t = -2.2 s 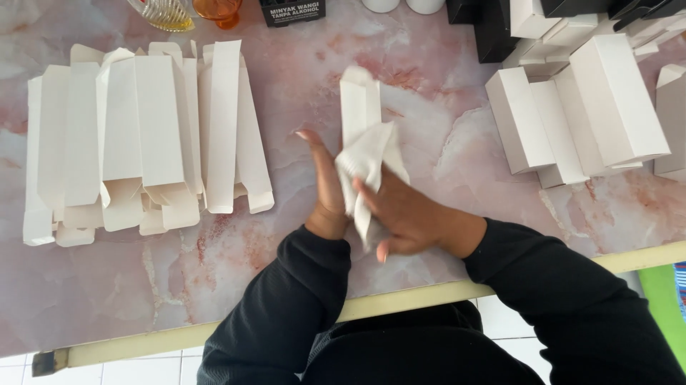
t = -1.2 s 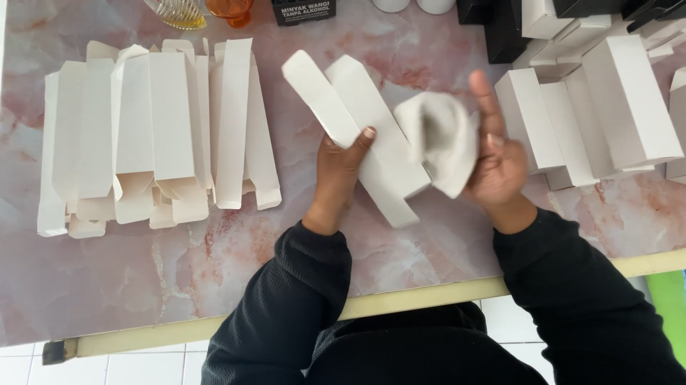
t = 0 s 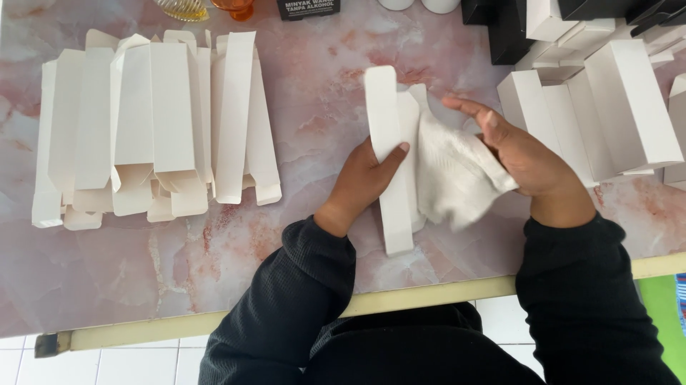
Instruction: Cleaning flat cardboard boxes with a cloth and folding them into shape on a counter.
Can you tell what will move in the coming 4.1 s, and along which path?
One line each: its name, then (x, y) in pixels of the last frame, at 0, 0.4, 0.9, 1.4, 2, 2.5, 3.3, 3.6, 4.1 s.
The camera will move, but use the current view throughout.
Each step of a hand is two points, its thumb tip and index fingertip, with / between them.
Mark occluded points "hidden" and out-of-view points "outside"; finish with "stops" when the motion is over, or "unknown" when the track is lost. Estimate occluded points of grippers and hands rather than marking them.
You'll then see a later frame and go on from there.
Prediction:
white cardboard box: (394, 160) (414, 170) (412, 161) (400, 153) (395, 154) (406, 148) (428, 172) (385, 114) (426, 132)
white cleaning cloth: (459, 173) (417, 181) (394, 170) (389, 176) (405, 164) (396, 198) (429, 151) (395, 194) (420, 169)
left hand: (406, 143)/(408, 136) (431, 173)/(432, 146) (416, 181)/(417, 155) (406, 173)/(407, 148) (378, 142)/(376, 122) (407, 136)/(396, 122) (433, 190)/(448, 194) (394, 133)/(369, 134) (406, 153)/(405, 140)
right hand: (490, 114)/(443, 103) (512, 94)/(419, 112) (425, 156)/(443, 112) (405, 162)/(415, 154) (402, 164)/(413, 143) (412, 151)/(414, 145) (465, 110)/(493, 78) (418, 170)/(394, 160) (422, 143)/(431, 125)

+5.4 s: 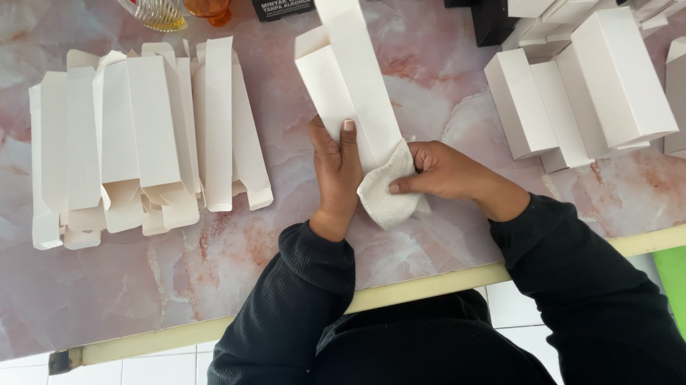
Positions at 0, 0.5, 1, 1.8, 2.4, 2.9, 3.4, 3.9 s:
white cardboard box: (352, 102) (334, 101) (402, 182) (416, 182) (418, 155) (405, 162) (375, 128) (360, 113)
white cleaning cloth: (390, 190) (433, 131) (441, 140) (481, 154) (441, 79) (477, 85) (507, 43) (475, 102)
left hand: (343, 121)/(337, 111) (323, 113)/(293, 96) (397, 166)/(411, 130) (412, 181)/(427, 141) (393, 153)/(395, 109) (393, 153)/(398, 115) (372, 121)/(362, 104) (347, 110)/(338, 99)
right hand: (386, 193)/(376, 171) (449, 116)/(443, 101) (435, 127)/(432, 97) (465, 134)/(465, 130) (515, 59)/(432, 86) (603, 33)/(502, 22) (662, 45)/outside (466, 108)/(477, 55)

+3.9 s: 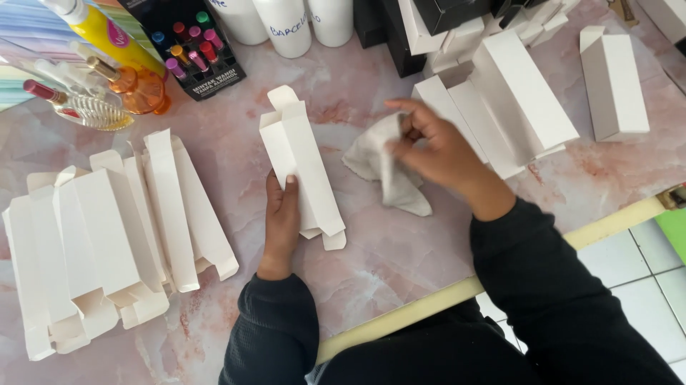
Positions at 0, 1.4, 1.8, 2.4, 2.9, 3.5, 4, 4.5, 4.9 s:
white cardboard box: (302, 171) (201, 193) (151, 210) (153, 211) (155, 207) (158, 205) (153, 209) (125, 218) (135, 218)
white cleaning cloth: (384, 160) (353, 181) stops
left hand: (286, 175)/(281, 161) (223, 283)/(227, 249) (196, 273)/(185, 241) (199, 262)/(182, 240) (219, 258)/(200, 239) (225, 252)/(204, 233) (213, 255)/(190, 237) (170, 272)/(141, 251) (192, 268)/(162, 250)
right hand: (391, 152)/(389, 104) (193, 185)/(201, 130) (170, 185)/(169, 135) (164, 185)/(166, 157) (164, 178)/(163, 159) (169, 183)/(167, 164) (170, 187)/(169, 167) (165, 211)/(162, 180) (172, 183)/(175, 163)

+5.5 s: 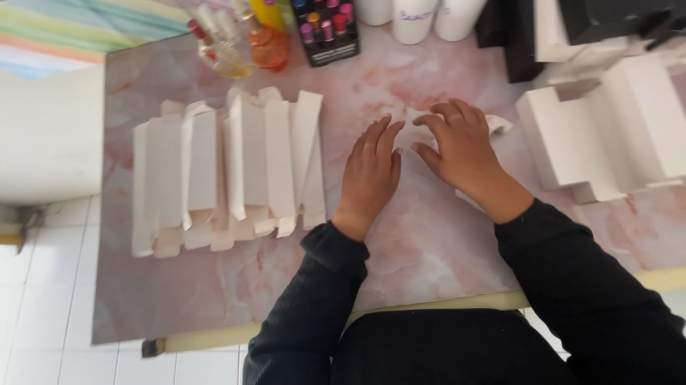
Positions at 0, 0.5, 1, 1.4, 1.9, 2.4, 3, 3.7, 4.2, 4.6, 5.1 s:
white cardboard box: (648, 112) (648, 112) (648, 112) (664, 121) (445, 134) (432, 130) (421, 138) (420, 137) (423, 130) (419, 131) (401, 139)
left hand: (397, 148)/(400, 121) (413, 156)/(415, 138) (659, 112)/(595, 106) (612, 128)/(536, 111) (380, 151)/(379, 127) (374, 155)/(371, 131) (363, 155)/(364, 132) (352, 155)/(352, 126) (369, 142)/(358, 120) (369, 142)/(357, 118) (352, 136)/(342, 119)
right hand: (417, 147)/(418, 121) (428, 164)/(431, 131) (637, 166)/outside (675, 185)/outside (526, 126)/(511, 103) (503, 117)/(480, 96) (481, 125)/(462, 113) (482, 128)/(468, 113) (478, 119)/(464, 113) (483, 118)/(461, 111) (463, 141)/(455, 124)

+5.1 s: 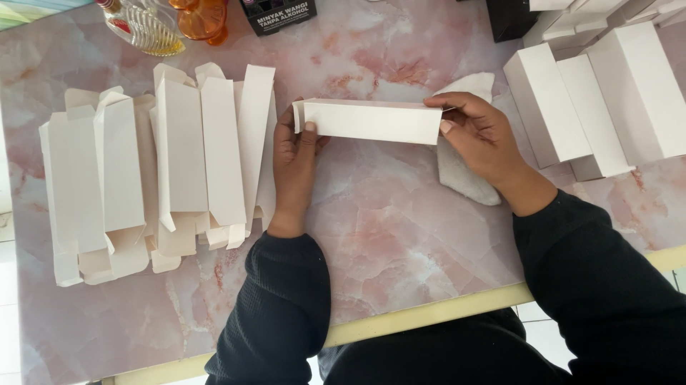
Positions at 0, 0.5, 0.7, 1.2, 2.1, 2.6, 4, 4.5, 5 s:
white cleaning cloth: (459, 155) (459, 155) (459, 155) (459, 155) (448, 141) (378, 139) (375, 141) (412, 161) (394, 107)
white cardboard box: (371, 121) (384, 130) (387, 140) (388, 147) (370, 131) (373, 134) (373, 134) (375, 129) (369, 122)
left hand: (309, 123)/(296, 101) (319, 128)/(313, 110) (326, 136)/(311, 113) (355, 154)/(343, 137) (353, 173)/(378, 148) (439, 237)/(402, 188) stops
right hand: (445, 120)/(434, 99) (474, 89)/(462, 66) (418, 172)/(413, 126) (415, 170)/(426, 149) (455, 140)/(440, 100) (378, 140)/(363, 125) (343, 122)/(340, 105) (404, 153)/(387, 151) (378, 86)/(381, 63)

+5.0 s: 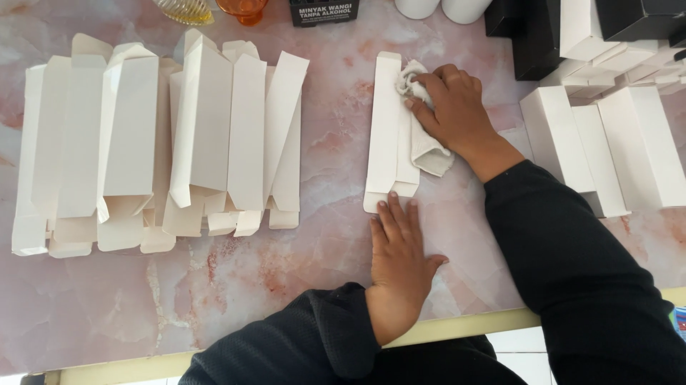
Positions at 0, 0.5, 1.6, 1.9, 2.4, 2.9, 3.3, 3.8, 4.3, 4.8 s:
white cleaning cloth: (423, 123) (374, 197) (433, 142) (434, 125) (427, 157) (397, 177) (403, 90) (394, 171) (460, 120) (485, 119)
white cardboard box: (393, 134) (397, 127) (398, 134) (398, 132) (398, 130) (398, 130) (395, 135) (399, 130) (398, 138) (425, 128)
left hand: (444, 257)/(413, 202) (447, 259)/(404, 207) (446, 261)/(414, 207) (444, 259)/(413, 205) (443, 259)/(413, 205) (447, 255)/(409, 199) (448, 254)/(413, 198) (447, 259)/(416, 207) (462, 224)/(419, 188) (415, 191)/(429, 164)
right hand: (412, 100)/(417, 79) (391, 200)/(372, 189) (421, 147)/(415, 132) (425, 127)/(420, 111) (411, 153)/(405, 141) (391, 185)/(382, 178) (392, 82)/(385, 75) (381, 172)/(374, 164) (451, 88)/(452, 83) (488, 84)/(494, 83)

